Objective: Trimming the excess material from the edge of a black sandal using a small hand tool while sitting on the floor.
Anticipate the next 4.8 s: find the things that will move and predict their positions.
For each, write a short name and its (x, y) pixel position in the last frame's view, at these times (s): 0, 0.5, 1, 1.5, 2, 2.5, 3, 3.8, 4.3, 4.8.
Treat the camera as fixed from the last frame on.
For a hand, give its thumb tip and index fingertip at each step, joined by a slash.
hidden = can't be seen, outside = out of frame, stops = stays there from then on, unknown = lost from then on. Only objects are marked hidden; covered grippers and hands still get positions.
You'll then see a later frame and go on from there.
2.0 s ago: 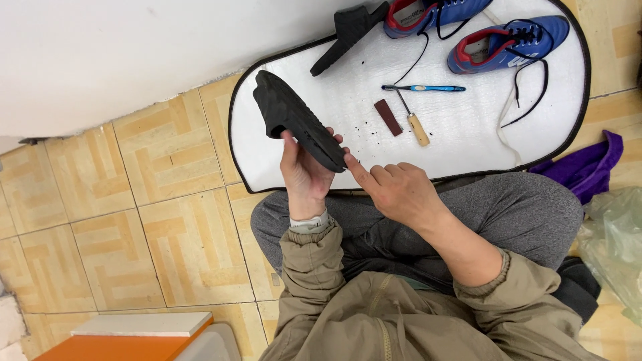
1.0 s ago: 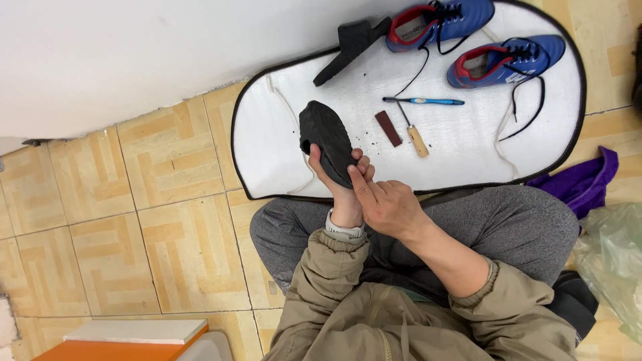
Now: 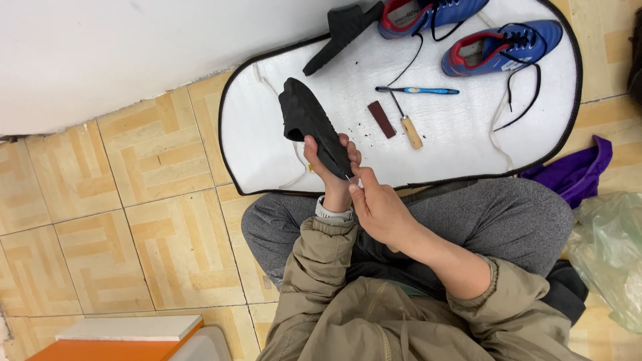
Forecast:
black slide sandal: (314, 126) (308, 118) (310, 128) (310, 128) (312, 128) (317, 128) (333, 134) (315, 127) (328, 129) (327, 129)
wooden-handled trimming tool: (361, 187) (372, 208) (362, 187) (361, 188) (358, 186) (361, 183) (363, 181) (360, 175) (365, 165) (368, 167)
left hand: (296, 136)/(338, 140) (305, 140)/(318, 130) (299, 132)/(334, 141) (291, 125)/(329, 138) (287, 123)/(329, 136) (291, 120)/(332, 134) (312, 128)/(350, 146) (296, 126)/(336, 136) (312, 126)/(351, 141) (311, 126)/(349, 143)
right hand: (354, 184)/(351, 171) (359, 184)/(349, 173) (358, 182)/(352, 169) (363, 189)/(350, 169) (358, 187)/(348, 163) (359, 184)/(352, 163) (362, 181)/(361, 176) (360, 179)/(359, 179) (362, 169)/(362, 170) (357, 169)/(363, 172)

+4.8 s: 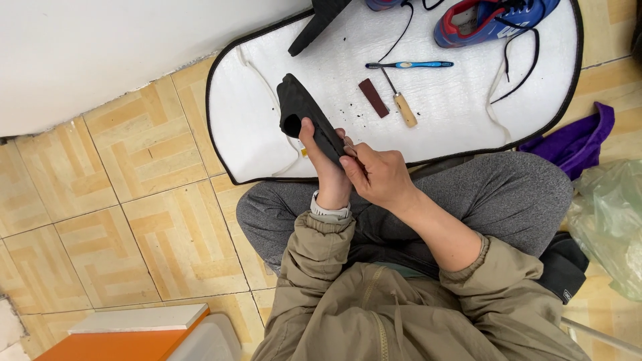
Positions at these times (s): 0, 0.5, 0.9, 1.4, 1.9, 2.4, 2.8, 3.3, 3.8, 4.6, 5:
black slide sandal: (310, 117) (309, 114) (310, 118) (309, 109) (301, 108) (303, 109) (309, 109) (314, 99) (303, 112) (307, 114) (311, 118)
wooden-handled trimming tool: (355, 155) (368, 141) (356, 138) (358, 137) (358, 138) (368, 132) (355, 125) (358, 147) (354, 160) (345, 165) (343, 163)
left hand: (292, 116)/(334, 131) (289, 111)/(330, 125) (300, 112)/(332, 131) (315, 123)/(320, 128) (316, 129)/(313, 125) (299, 134)/(311, 124) (316, 130)/(316, 131) (290, 122)/(322, 121) (279, 103)/(314, 113) (279, 100)/(320, 112) (282, 102)/(324, 114)
right hand: (344, 159)/(351, 160) (357, 140)/(350, 148) (345, 140)/(353, 146) (347, 146)/(353, 158) (337, 159)/(351, 162) (364, 136)/(353, 151) (344, 132)/(350, 150) (364, 144)/(346, 142) (356, 161)/(346, 150) (352, 166)/(337, 143) (350, 165)/(338, 150)

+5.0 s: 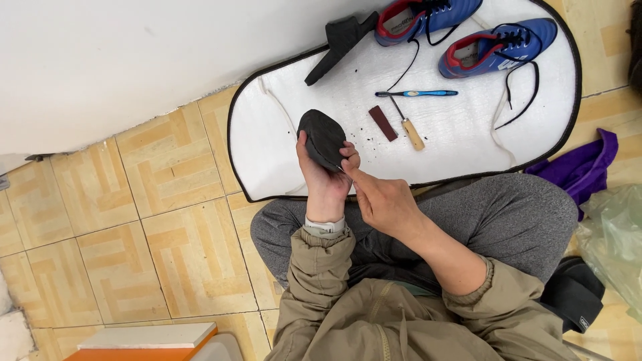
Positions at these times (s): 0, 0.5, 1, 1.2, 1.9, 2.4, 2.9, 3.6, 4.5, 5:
black slide sandal: (323, 139) (331, 140) (339, 142) (338, 143) (328, 132) (333, 138) (347, 135) (330, 150) (333, 151) (334, 154)
wooden-handled trimming tool: (351, 180) (357, 182) (351, 183) (352, 182) (355, 180) (359, 178) (368, 158) (353, 161) stops
left hand: (298, 125)/(335, 137) (305, 129)/(344, 139) (314, 133)/(350, 144) (314, 135)/(350, 146) (310, 130)/(346, 143) (312, 131)/(344, 139) (325, 141)/(363, 149) (360, 159)/(325, 122) (362, 160)/(325, 122) (366, 160)/(333, 130)
right hand: (358, 182)/(347, 168) (363, 180)/(351, 165) (360, 183)/(349, 168) (354, 183)/(350, 170) (355, 181)/(356, 172) (358, 181)/(355, 163) (354, 155)/(365, 148) (360, 167)/(344, 135) (357, 172)/(341, 147) (360, 171)/(345, 142)

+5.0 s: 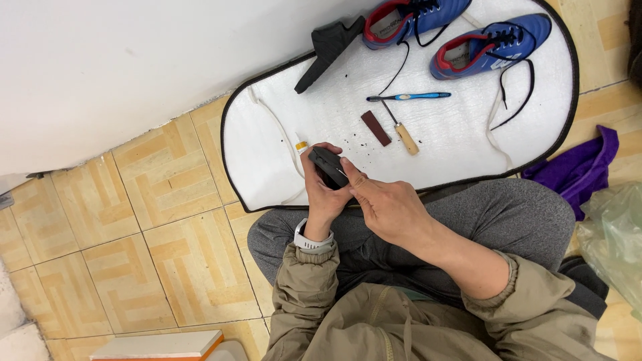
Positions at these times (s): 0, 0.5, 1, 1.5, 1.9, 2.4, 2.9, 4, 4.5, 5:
black slide sandal: (329, 167) (333, 171) (336, 174) (333, 171) (330, 169) (338, 170) (338, 169) (340, 171) (344, 177) (347, 177)
wooden-handled trimming tool: (349, 179) (351, 180) (355, 186) (380, 218) (385, 224) (357, 188) (359, 187) (359, 183) (359, 183) (363, 186)
left hand: (363, 172)/(328, 144) (367, 175)/(334, 147) (366, 178)/(333, 149) (362, 184)/(327, 149) (353, 170)/(327, 145) (368, 184)/(339, 144) (367, 180)/(337, 143) (367, 185)/(340, 153) (367, 186)/(348, 160) (373, 185)/(352, 160)
right hand: (355, 187)/(339, 158) (365, 183)/(342, 154) (360, 187)/(343, 160) (356, 191)/(343, 169) (358, 197)/(345, 176) (361, 196)/(350, 163) (361, 194)/(354, 162) (359, 192)/(354, 167) (364, 194)/(355, 167) (364, 197)/(360, 173)

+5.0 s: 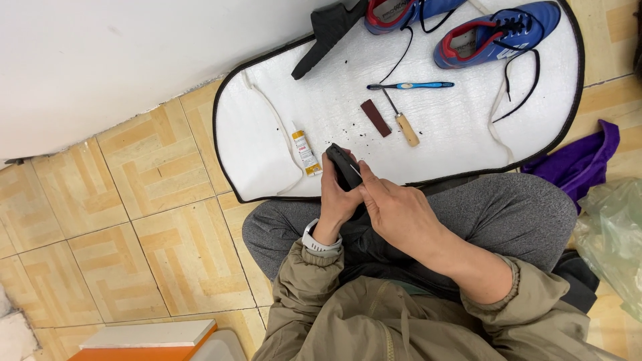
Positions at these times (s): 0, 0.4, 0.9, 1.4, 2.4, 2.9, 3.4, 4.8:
black slide sandal: (344, 168) (342, 170) (335, 161) (324, 154) (335, 172) stops
wooden-handled trimming tool: (362, 178) (363, 184) (381, 215) (383, 210) (373, 178) (359, 159) (358, 157) (414, 121)
left hand: (371, 176)/(349, 150) (366, 177)/(342, 147) (358, 167)/(332, 137) (348, 156)/(325, 128) (355, 177)/(321, 147) (363, 182)/(331, 150) (365, 188)/(335, 155) (366, 186)/(340, 154)
right hand: (363, 189)/(359, 164) (368, 192)/(360, 176) (366, 192)/(348, 178) (367, 192)/(349, 175) (373, 166)/(358, 160) (357, 161)/(352, 165) (356, 161)/(350, 167) (400, 130)/(392, 145)

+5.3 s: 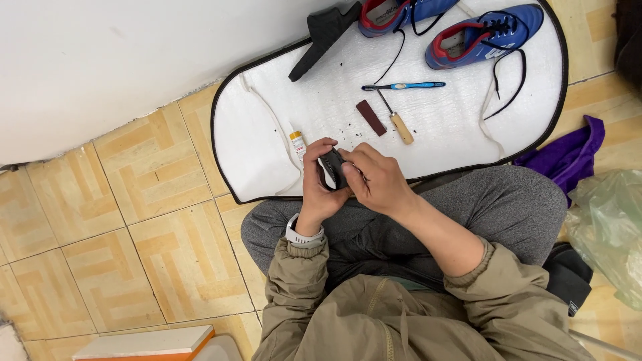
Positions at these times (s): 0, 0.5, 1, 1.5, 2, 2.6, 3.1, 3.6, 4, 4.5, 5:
black slide sandal: (333, 168) (335, 167) (340, 168) (339, 168) (336, 189) (332, 183) (332, 180) (334, 184) (331, 185) (324, 188) (329, 183)
wooden-handled trimming tool: hidden hidden hidden (377, 154) (363, 184) (355, 199) (356, 195) (353, 188) (374, 225) (378, 231) (352, 200)
left hand: (362, 177)/(331, 149) (364, 179)/(332, 144) (367, 180)/(338, 141) (364, 187)/(331, 131) (306, 183)/(313, 134) (293, 164)/(312, 136) (297, 164)/(314, 140) (306, 171)/(319, 152) (304, 179)/(317, 156) (299, 192)/(308, 164) (291, 164)/(313, 157)
right hand: (342, 162)/(340, 159) (346, 162)/(348, 153) (375, 134)/(376, 144) (357, 163)/(348, 147) (370, 187)/(364, 182) (357, 200)/(355, 203) (359, 196)/(356, 196) (358, 190)/(352, 184) (355, 200)/(351, 201) (354, 208)/(346, 214) (352, 198)/(355, 204)

